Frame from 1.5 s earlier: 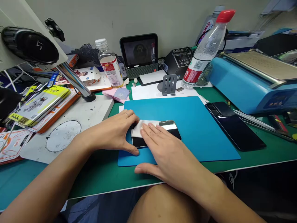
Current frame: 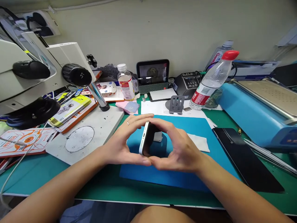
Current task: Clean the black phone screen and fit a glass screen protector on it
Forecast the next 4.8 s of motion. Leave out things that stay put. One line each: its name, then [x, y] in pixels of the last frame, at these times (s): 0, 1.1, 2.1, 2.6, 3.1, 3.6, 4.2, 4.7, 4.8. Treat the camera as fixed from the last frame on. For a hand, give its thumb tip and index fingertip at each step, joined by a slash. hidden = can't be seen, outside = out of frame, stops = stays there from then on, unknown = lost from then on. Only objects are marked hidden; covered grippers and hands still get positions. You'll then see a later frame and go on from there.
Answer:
smartphone with black screen and silver frame: [147, 139] [148, 144] [150, 146] [149, 145] [153, 146] [152, 146] [157, 148] stops
left hand: [151, 165]/[155, 118] [154, 183]/[154, 128] [153, 185]/[155, 128] [153, 184]/[156, 128] [157, 182]/[160, 129] [157, 182]/[158, 130] [165, 183]/[161, 134] [168, 182]/[162, 133] [167, 181]/[162, 133]
right hand: [149, 155]/[148, 120] [155, 173]/[149, 156] [179, 219]/[149, 165] [175, 222]/[151, 165] [157, 177]/[153, 167] [160, 176]/[155, 150] [160, 157]/[150, 127] [163, 156]/[151, 129] [163, 156]/[151, 129]

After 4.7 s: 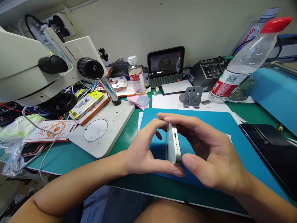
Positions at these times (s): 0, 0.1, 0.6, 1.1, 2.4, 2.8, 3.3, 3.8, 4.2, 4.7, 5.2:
left hand: [185, 179]/[178, 126] [185, 178]/[178, 125] [185, 177]/[179, 124] [185, 176]/[179, 127] [180, 176]/[175, 125] [181, 175]/[174, 125] [184, 177]/[178, 126] [185, 177]/[178, 127] [187, 176]/[175, 130] [183, 174]/[175, 129] [185, 175]/[175, 129]
right hand: [180, 151]/[166, 120] [179, 151]/[166, 120] [180, 154]/[164, 118] [181, 153]/[164, 116] [181, 149]/[179, 141] [171, 165]/[170, 129] [176, 154]/[169, 129] [177, 151]/[173, 132] [174, 150]/[172, 124] [178, 149]/[180, 141] [175, 148]/[181, 142]

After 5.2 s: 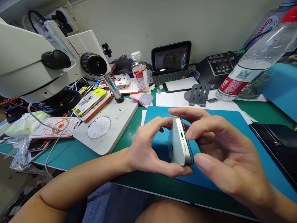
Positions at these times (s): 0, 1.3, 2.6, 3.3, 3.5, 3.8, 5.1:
smartphone with black screen and silver frame: [180, 142] [175, 142] [168, 138] [170, 144] [173, 144] [175, 142] [186, 149]
white cleaning cloth: [221, 143] [221, 143] [221, 143] [221, 143] [221, 143] [221, 143] [243, 137]
clear glass screen protector: [189, 145] [189, 142] [186, 139] [189, 114] [187, 117] [187, 120] [187, 120]
left hand: [192, 176]/[183, 128] [189, 173]/[179, 125] [181, 167]/[173, 125] [179, 171]/[168, 125] [182, 168]/[172, 126] [181, 159]/[169, 127] [173, 159]/[175, 135]
right hand: [183, 148]/[190, 142] [184, 156]/[187, 131] [188, 146]/[190, 123] [203, 105]/[207, 95] [206, 116]/[208, 100] [214, 126]/[216, 112] [241, 134]/[241, 127]

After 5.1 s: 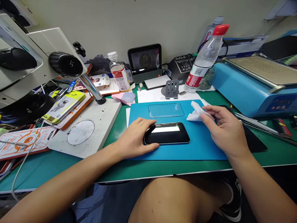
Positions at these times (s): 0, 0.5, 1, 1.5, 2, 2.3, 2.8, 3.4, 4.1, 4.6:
white cleaning cloth: [198, 113] [164, 123] [176, 125] [158, 132] [158, 127] [158, 136] [157, 129] [159, 136] [163, 124] [165, 137]
left hand: [157, 144]/[157, 124] [157, 142]/[156, 123] [157, 143]/[156, 122] [160, 146]/[157, 123] [148, 136]/[155, 119] [146, 134]/[152, 117] [137, 128]/[144, 106] [140, 134]/[149, 112] [145, 136]/[155, 116] [145, 132]/[152, 117]
right hand: [201, 114]/[201, 109] [183, 133]/[178, 131] [198, 129]/[195, 127] [166, 156]/[163, 136] [142, 163]/[150, 128] [153, 174]/[154, 136] [141, 151]/[150, 122] [153, 169]/[154, 133] [146, 145]/[158, 119] [155, 165]/[155, 132]

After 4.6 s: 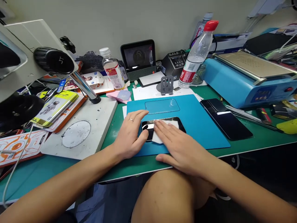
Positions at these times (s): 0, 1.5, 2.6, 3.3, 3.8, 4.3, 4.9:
white cleaning cloth: [165, 131] [171, 126] [171, 127] [171, 126] [170, 127] [171, 128] [170, 125]
left hand: [144, 128]/[150, 113] [164, 146]/[160, 123] [144, 125]/[140, 116] unknown
right hand: [155, 159]/[153, 128] [168, 146]/[165, 116] [168, 152]/[165, 118] [167, 150]/[163, 118] [168, 145]/[164, 121] [170, 139]/[167, 126] [169, 139]/[165, 126]

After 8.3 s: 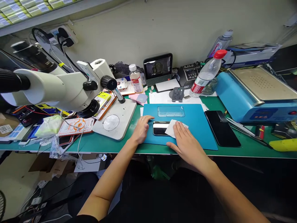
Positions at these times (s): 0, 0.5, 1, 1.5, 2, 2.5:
white cleaning cloth: [174, 128] [159, 131] [167, 133] [155, 130] [177, 127] [175, 130]
right hand: [165, 143]/[172, 124] [151, 146]/[155, 126] [162, 151]/[165, 130] [152, 152]/[152, 127] [170, 143]/[173, 122] [168, 145]/[174, 126]

